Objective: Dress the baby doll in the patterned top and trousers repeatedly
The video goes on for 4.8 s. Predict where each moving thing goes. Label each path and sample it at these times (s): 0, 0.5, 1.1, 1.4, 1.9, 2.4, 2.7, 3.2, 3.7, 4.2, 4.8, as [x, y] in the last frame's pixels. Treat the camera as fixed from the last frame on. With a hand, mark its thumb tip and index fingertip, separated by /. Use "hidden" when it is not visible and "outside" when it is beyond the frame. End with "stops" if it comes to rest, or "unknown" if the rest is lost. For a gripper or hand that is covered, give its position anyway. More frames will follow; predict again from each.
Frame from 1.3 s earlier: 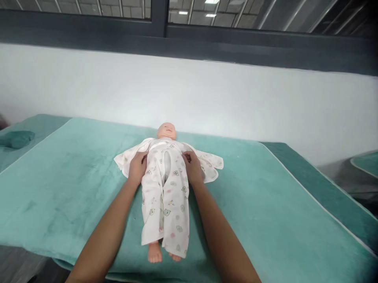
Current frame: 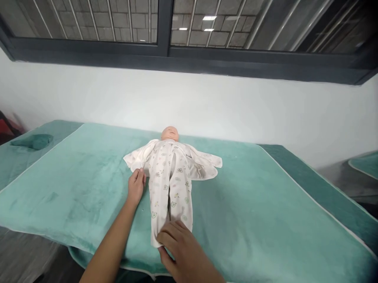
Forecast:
patterned baby top: [198, 163] [198, 163] [198, 163] [199, 161] [202, 162] [203, 164] [203, 167] [202, 171] [198, 171] [184, 160] [168, 159]
patterned baby trousers: [171, 187] [172, 190] [181, 197] stops
left hand: [143, 169]/[145, 181] [146, 169]/[147, 180] [147, 174]/[151, 170] [155, 178]/[158, 176] [163, 179]/[164, 169] [152, 177]/[154, 175] [152, 184]/[155, 182] [137, 170]/[132, 167] [135, 169]/[133, 170] [134, 169]/[132, 169] [181, 182]/[181, 182]
right hand: [163, 247]/[161, 251] [188, 239]/[184, 235] [202, 208]/[195, 202] [182, 176]/[177, 175] [177, 178]/[174, 172] [181, 187]/[178, 182] [193, 190]/[189, 192] [211, 175]/[213, 166] [199, 156]/[196, 163] [181, 178]/[182, 182] [172, 145]/[173, 144]

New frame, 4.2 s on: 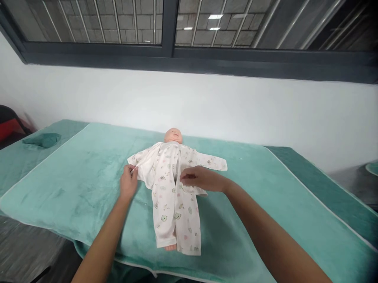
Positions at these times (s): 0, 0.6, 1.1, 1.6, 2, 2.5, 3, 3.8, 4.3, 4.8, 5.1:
patterned baby top: [187, 160] [170, 159] [176, 166] stops
left hand: [137, 167]/[135, 168] [183, 182]/[183, 181] [163, 189]/[164, 189] [169, 147]/[172, 147] [175, 144]/[174, 144] [177, 144]/[177, 144] [174, 141]/[176, 142] [174, 143]/[173, 140] [171, 145]/[174, 145] [176, 153]/[177, 154] [176, 151]/[175, 153]
right hand: [183, 178]/[184, 182] [174, 145]/[176, 143] [182, 144]/[180, 141] [181, 149]/[183, 152] [183, 143]/[182, 145] [180, 144]/[178, 145] [176, 147]/[172, 146] [179, 145]/[176, 146] [180, 144]/[179, 150] [178, 155]/[181, 158] [178, 154]/[182, 157]

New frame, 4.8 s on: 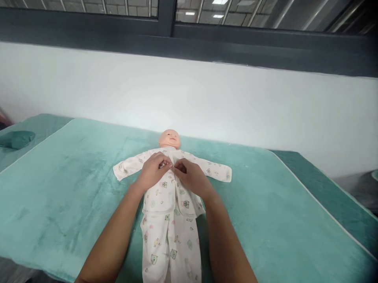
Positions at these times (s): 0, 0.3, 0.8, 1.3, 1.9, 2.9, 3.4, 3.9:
left hand: [171, 164]/[172, 166] [171, 162]/[170, 165] [172, 160]/[172, 161] [172, 161]/[172, 159] [168, 166]/[169, 166] [178, 179]/[174, 180] [179, 179]/[173, 178] [169, 166]/[172, 166]
right hand: [174, 167]/[177, 172] [174, 166]/[178, 170] [176, 160]/[175, 164] [171, 166]/[172, 163] [175, 169]/[183, 177] [179, 178]/[177, 186] [172, 185]/[178, 181] [195, 163]/[190, 162]

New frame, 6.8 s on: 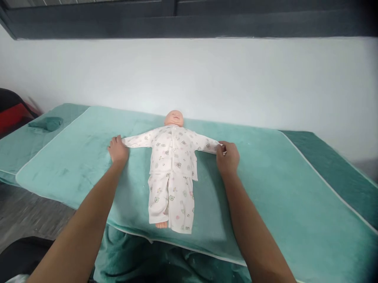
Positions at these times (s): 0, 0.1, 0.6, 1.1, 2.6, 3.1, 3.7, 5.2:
patterned baby top: [173, 152] [172, 151] [173, 150] [174, 150] [172, 149] [170, 148] [172, 144] [172, 144]
patterned baby trousers: [171, 200] [171, 200] [171, 200] [171, 195] [169, 192] stops
left hand: [121, 144]/[121, 137] [120, 145]/[121, 137] [118, 139]/[120, 138] [120, 139]/[122, 140] [123, 144]/[123, 140] [120, 142]/[120, 139] [160, 149]/[161, 143] unknown
right hand: [219, 146]/[217, 146] [209, 153]/[207, 156] [181, 213]/[179, 212] [167, 219]/[163, 221] [192, 147]/[190, 146] [191, 151]/[191, 156] [191, 150]/[187, 155] [191, 157]/[191, 154]

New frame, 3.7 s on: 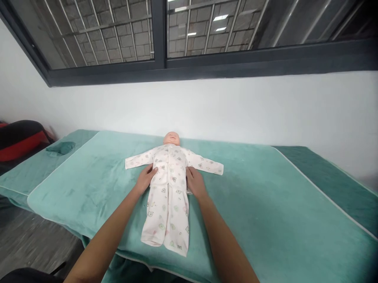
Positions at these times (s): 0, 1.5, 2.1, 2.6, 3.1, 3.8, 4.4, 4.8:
white garment with teal prints: hidden hidden [123, 197] [203, 184] [223, 187] stops
right hand: [187, 168]/[184, 173] [188, 175]/[188, 172] [123, 238]/[146, 173] [199, 187]/[216, 162] [200, 165]/[202, 152] [171, 145]/[174, 146] [177, 146]/[177, 142] [173, 149]/[171, 149]

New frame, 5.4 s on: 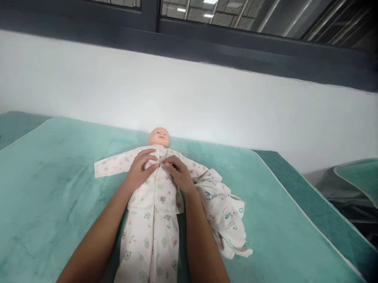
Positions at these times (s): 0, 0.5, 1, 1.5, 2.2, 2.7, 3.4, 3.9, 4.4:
baby doll: [159, 138] [159, 138] [159, 138] [159, 138] [159, 138] [159, 138] [172, 140] [180, 141] [166, 141]
patterned baby top: [157, 181] [156, 181] [180, 182] [181, 176] [183, 189] [188, 168] [131, 178] [132, 175] [106, 180]
left hand: [157, 164]/[158, 162] [158, 183]/[158, 182] [143, 158]/[132, 164] [106, 164]/[114, 159] [128, 153]/[131, 150] [128, 152]/[129, 155] [122, 151]/[125, 156] [113, 152]/[117, 151] [137, 155]/[136, 152]
right hand: [165, 163]/[162, 165] [163, 173]/[162, 174] [183, 159]/[179, 165] [193, 164]/[192, 163] [179, 160]/[175, 154] [137, 151]/[136, 146] [152, 152]/[148, 146] [158, 149]/[153, 142] [146, 153]/[142, 149]

